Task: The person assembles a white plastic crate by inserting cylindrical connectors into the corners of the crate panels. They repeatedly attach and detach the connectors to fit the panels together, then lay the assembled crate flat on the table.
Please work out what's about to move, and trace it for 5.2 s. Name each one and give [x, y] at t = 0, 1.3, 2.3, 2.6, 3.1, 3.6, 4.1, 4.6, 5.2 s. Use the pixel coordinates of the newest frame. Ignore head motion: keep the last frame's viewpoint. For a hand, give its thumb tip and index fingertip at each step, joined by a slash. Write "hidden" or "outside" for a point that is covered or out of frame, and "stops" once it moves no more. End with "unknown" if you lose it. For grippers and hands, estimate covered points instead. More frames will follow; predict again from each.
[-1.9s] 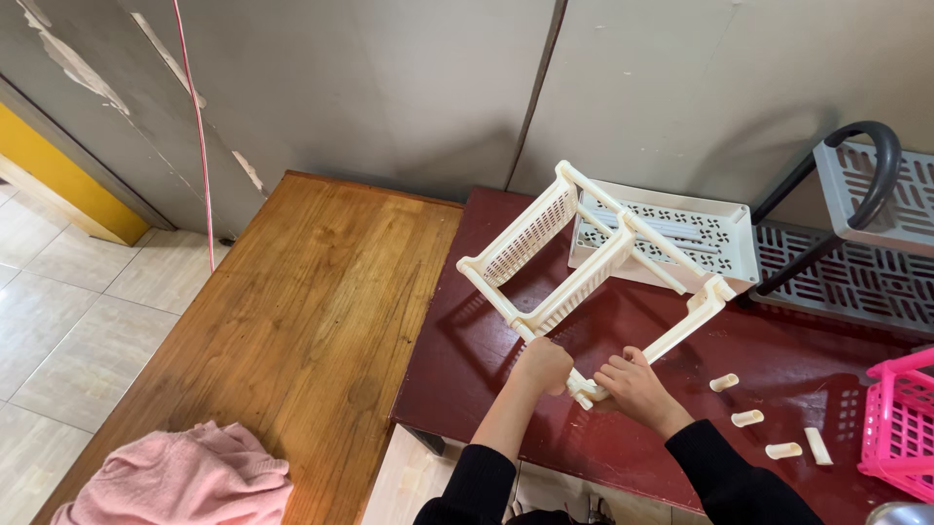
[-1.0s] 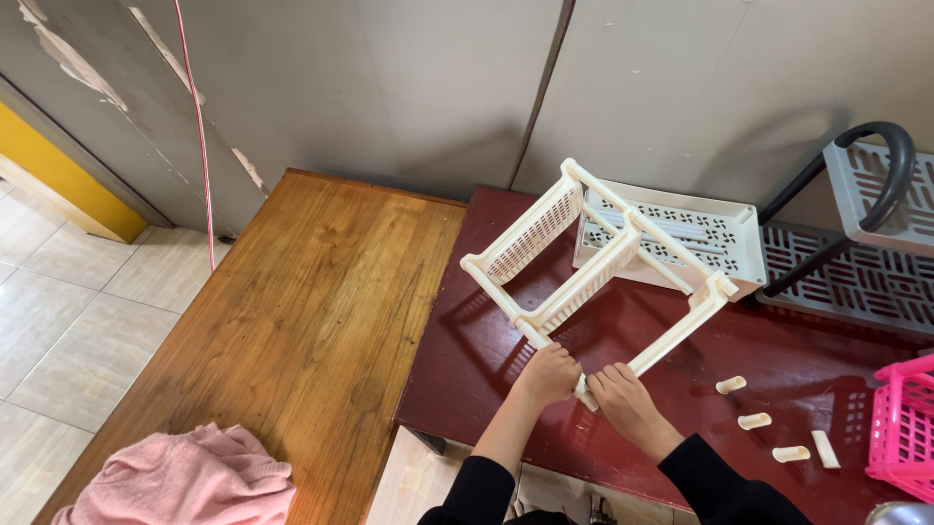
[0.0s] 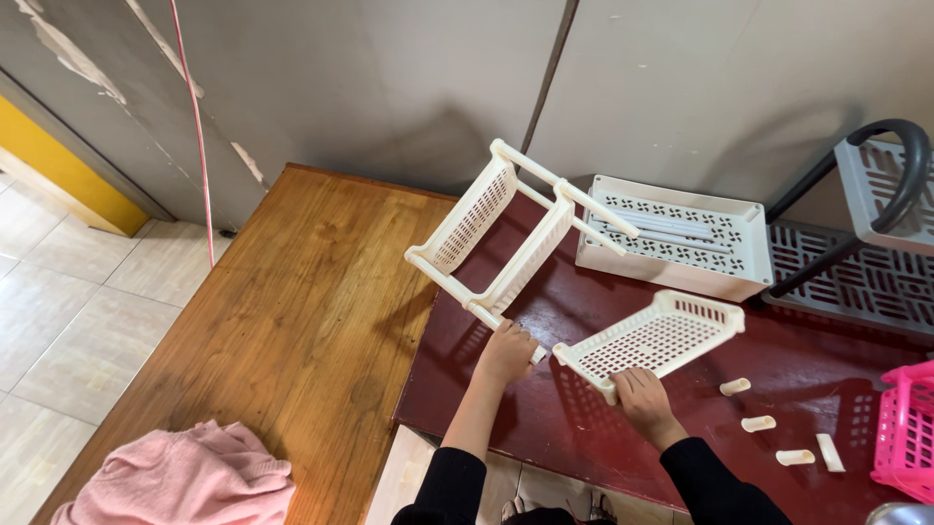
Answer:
white two-tier plastic rack: [493, 236] [493, 241] [494, 239] [490, 235] [489, 231] [498, 258] [504, 274] [501, 273] [482, 278]
white perforated plastic tray: [651, 343] [693, 335] stops
white plastic connector rod: [603, 211] [600, 218] [604, 219] [602, 221] [587, 208] [591, 250] [605, 282] [599, 276] [584, 289]
white plastic connector rod: [600, 238] [596, 241] [600, 240] [597, 233] [587, 223] [595, 294] [602, 322] [597, 318] [576, 324]
white plastic connector rod: hidden [516, 354] [517, 351] [505, 346] [504, 344] [488, 368] hidden hidden hidden
white plastic connector rod: [517, 335] [518, 341] [519, 337] [519, 334] [519, 332] [466, 350] [478, 375] [472, 371] [458, 381]
left hand: [528, 361]/[528, 351] [543, 362]/[523, 359] [543, 363]/[525, 362] [542, 369]/[528, 361] [538, 367]/[519, 369] [548, 309]/[552, 292] [554, 311]/[535, 288] [545, 305]/[530, 287] [546, 302]/[536, 292]
right hand: [611, 390]/[614, 381] [612, 358]/[626, 341] [621, 365]/[629, 348] [626, 320]/[656, 293] [573, 227]/[601, 208] [586, 257]/[598, 274] [611, 269]/[606, 300] [600, 268]/[604, 293] [592, 278]/[587, 303]

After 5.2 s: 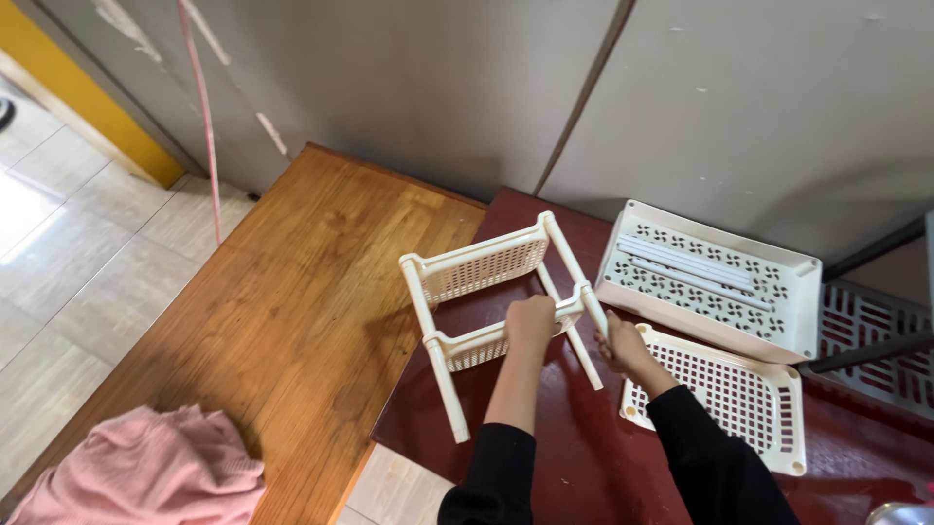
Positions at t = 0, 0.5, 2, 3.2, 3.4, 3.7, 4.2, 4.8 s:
white two-tier plastic rack: [492, 292] [497, 283] [505, 284] [571, 284] [582, 279] [574, 284] [553, 281] [556, 280]
white plastic connector rod: [600, 321] [599, 322] [630, 369] hidden hidden hidden [724, 419] [724, 419]
white plastic connector rod: [584, 357] [585, 357] [589, 365] [684, 383] [684, 373] [652, 367] [625, 371] [622, 375]
white plastic connector rod: hidden [451, 390] [448, 385] [545, 405] [584, 400] [586, 404] [572, 403] [565, 400]
white plastic connector rod: [450, 395] [441, 382] [433, 372] [475, 383] [499, 369] [502, 402] [489, 387] [484, 381]
left hand: [556, 329]/[547, 316] [555, 328]/[546, 314] [556, 328]/[542, 315] [590, 331]/[563, 310] [578, 328]/[545, 313] [528, 326]/[518, 294] [604, 289]/[575, 295] [609, 294]/[577, 293]
right hand: [610, 310]/[600, 337] [613, 311]/[597, 346] [633, 356]/[623, 383] [691, 335]/[663, 339] [662, 328]/[653, 340] [649, 317]/[627, 332] [622, 320]/[612, 349] [629, 322]/[614, 351]

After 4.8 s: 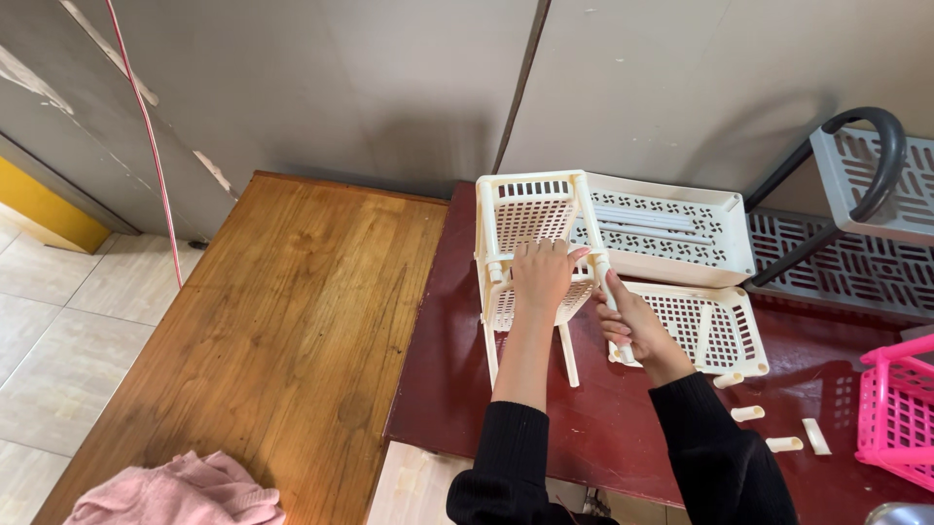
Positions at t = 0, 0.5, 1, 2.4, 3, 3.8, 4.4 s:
white two-tier plastic rack: [537, 248] [540, 247] [539, 248] [537, 264] [536, 288] stops
white plastic connector rod: [616, 316] [617, 317] [611, 310] [655, 321] stops
white plastic connector rod: [568, 354] [561, 356] [559, 358] [639, 395] [626, 364] stops
white plastic connector rod: [490, 356] [488, 356] [486, 356] [551, 394] [598, 382] stops
left hand: [587, 250]/[558, 256] [588, 251]/[560, 258] [588, 252]/[558, 256] [545, 262]/[524, 271] [480, 279]/[451, 266] [589, 325]/[565, 313] [589, 327]/[566, 312]
right hand: [610, 271]/[602, 300] [614, 273]/[603, 306] [602, 280]/[606, 307] [635, 327]/[625, 350] [619, 312]/[613, 337] [628, 313]/[618, 343] [624, 317]/[610, 346]

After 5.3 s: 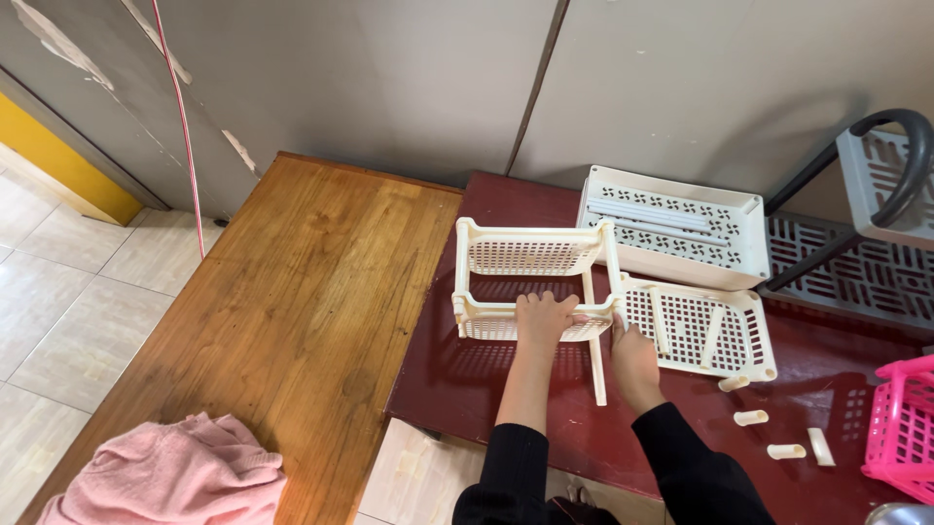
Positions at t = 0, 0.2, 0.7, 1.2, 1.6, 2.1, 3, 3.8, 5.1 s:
white two-tier plastic rack: [534, 280] [530, 282] [512, 296] [522, 298] [527, 287] [553, 254] [551, 264] stops
white plastic connector rod: [625, 350] [628, 357] [649, 380] [695, 352] [731, 331] stops
white plastic connector rod: [597, 370] [601, 372] [613, 365] [635, 371] [660, 356] [669, 290] [668, 293] [678, 312] [684, 325]
left hand: [588, 319]/[563, 307] [586, 319]/[560, 309] [572, 312]/[549, 304] [590, 327]/[561, 311] [577, 316]/[553, 303] [517, 273]/[488, 249] [582, 234]/[557, 270] [563, 245]/[560, 275] [569, 256]/[565, 286]
right hand: [613, 314]/[623, 338] [619, 313]/[619, 346] [642, 344]/[631, 366] [660, 314]/[684, 286] [627, 322]/[621, 337] [651, 265]/[631, 286] [629, 284]/[626, 309] [644, 287]/[638, 320] [651, 303]/[647, 339]

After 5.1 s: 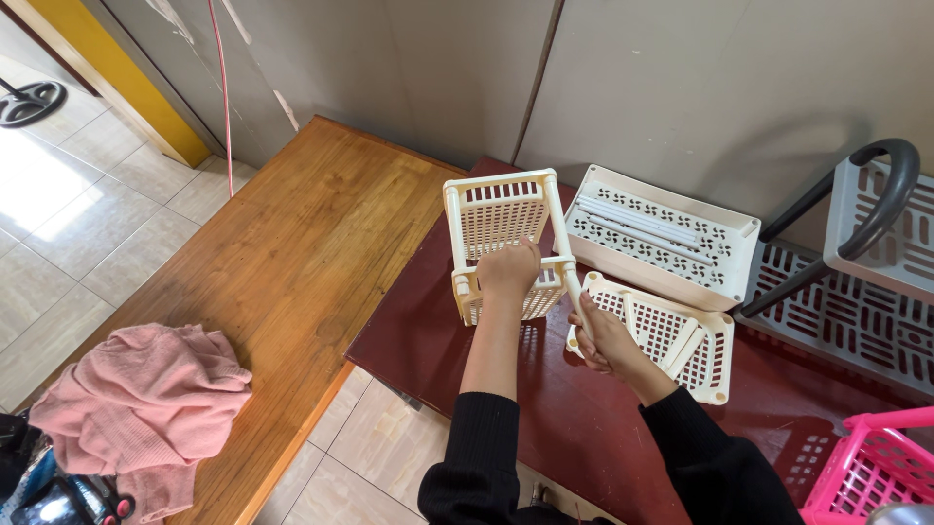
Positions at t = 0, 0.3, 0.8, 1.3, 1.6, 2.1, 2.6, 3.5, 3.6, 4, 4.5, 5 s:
white two-tier plastic rack: [506, 246] [502, 246] [461, 243] [461, 237] [484, 225] [491, 187] [541, 206] [550, 235] [544, 234] [534, 248] [529, 257] [527, 256]
white plastic connector rod: [579, 303] [581, 308] [657, 324] [643, 327] stops
left hand: [524, 239]/[520, 269] [520, 237]/[516, 267] [481, 226]/[477, 260] [483, 223]/[476, 254] [492, 226]/[481, 254] [473, 201]/[459, 222] [484, 192]/[486, 194] [480, 250]/[470, 217] [474, 256]/[464, 223] [459, 266]/[451, 236] [452, 265]/[445, 241] [463, 265]/[458, 240]
right hand: [584, 293]/[576, 327] [572, 309]/[586, 325] [649, 343]/[663, 311] [630, 339]/[643, 317] [630, 320]/[639, 304] [562, 234]/[593, 181] [588, 222]/[602, 203] [532, 252]/[529, 241] [522, 257]/[518, 246] [500, 265]/[497, 249] [489, 270]/[485, 259] [470, 265]/[475, 255]

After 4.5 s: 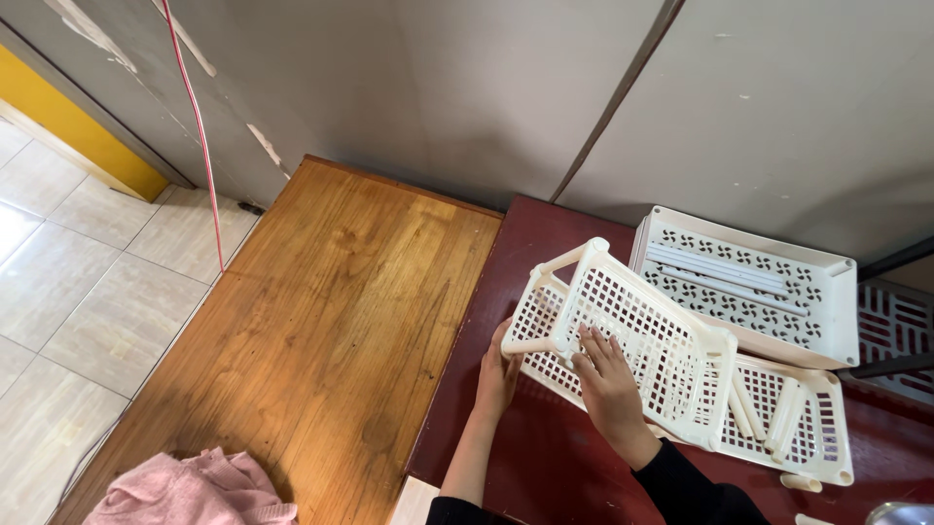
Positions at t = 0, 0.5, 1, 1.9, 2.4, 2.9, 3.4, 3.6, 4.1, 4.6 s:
white two-tier plastic rack: [625, 343] [617, 336] [614, 344] [624, 346] [618, 341] [618, 342] [609, 339] [605, 340] [608, 336] [605, 323]
left hand: [523, 349]/[510, 320] [533, 345]/[523, 315] [530, 343]/[529, 335] [539, 344]/[536, 331] [532, 343]/[530, 336] [526, 340]/[483, 312] [633, 379]/[650, 359] [631, 375]/[649, 355] [636, 373]/[651, 354] [633, 354]/[658, 323]
right hand: [581, 365]/[577, 353] [550, 352]/[553, 339] [549, 364]/[545, 346] [553, 361]/[530, 332] [610, 401]/[664, 348] [637, 410]/[724, 369] [648, 412]/[713, 369] [655, 412]/[699, 382] [654, 393]/[656, 384] [683, 367]/[681, 379]

